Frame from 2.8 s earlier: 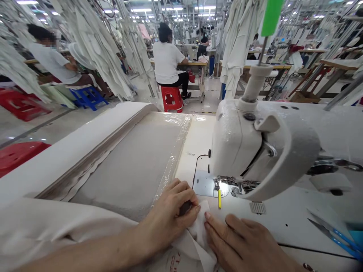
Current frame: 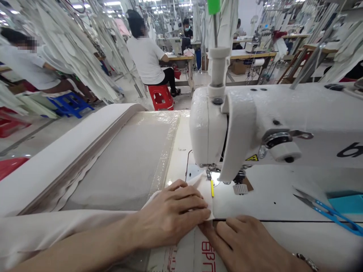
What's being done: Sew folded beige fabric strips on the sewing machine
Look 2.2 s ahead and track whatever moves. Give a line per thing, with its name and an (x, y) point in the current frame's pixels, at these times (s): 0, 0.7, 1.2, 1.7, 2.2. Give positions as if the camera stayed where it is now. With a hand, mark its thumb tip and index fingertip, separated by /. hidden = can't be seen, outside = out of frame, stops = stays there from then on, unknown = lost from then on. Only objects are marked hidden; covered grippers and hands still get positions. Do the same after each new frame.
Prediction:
folded beige fabric strip: (113, 219) (115, 215) (115, 215) (102, 209) (57, 221)
left hand: (204, 214)/(210, 217) (206, 201)/(212, 202) (205, 205)/(212, 205) (196, 191)/(210, 191) (191, 173)/(195, 162)
right hand: (212, 244)/(205, 230) (218, 230)/(202, 214) (232, 229)/(211, 214) (226, 201)/(210, 195) (229, 196)/(209, 187)

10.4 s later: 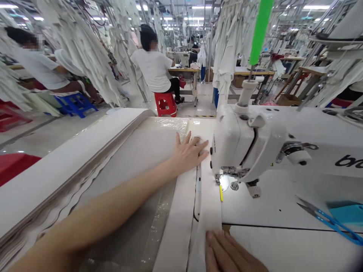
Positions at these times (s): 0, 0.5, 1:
folded beige fabric strip: (209, 208) (200, 223) outside
left hand: (207, 152)/(208, 143) (201, 158)/(206, 152) outside/(128, 271)

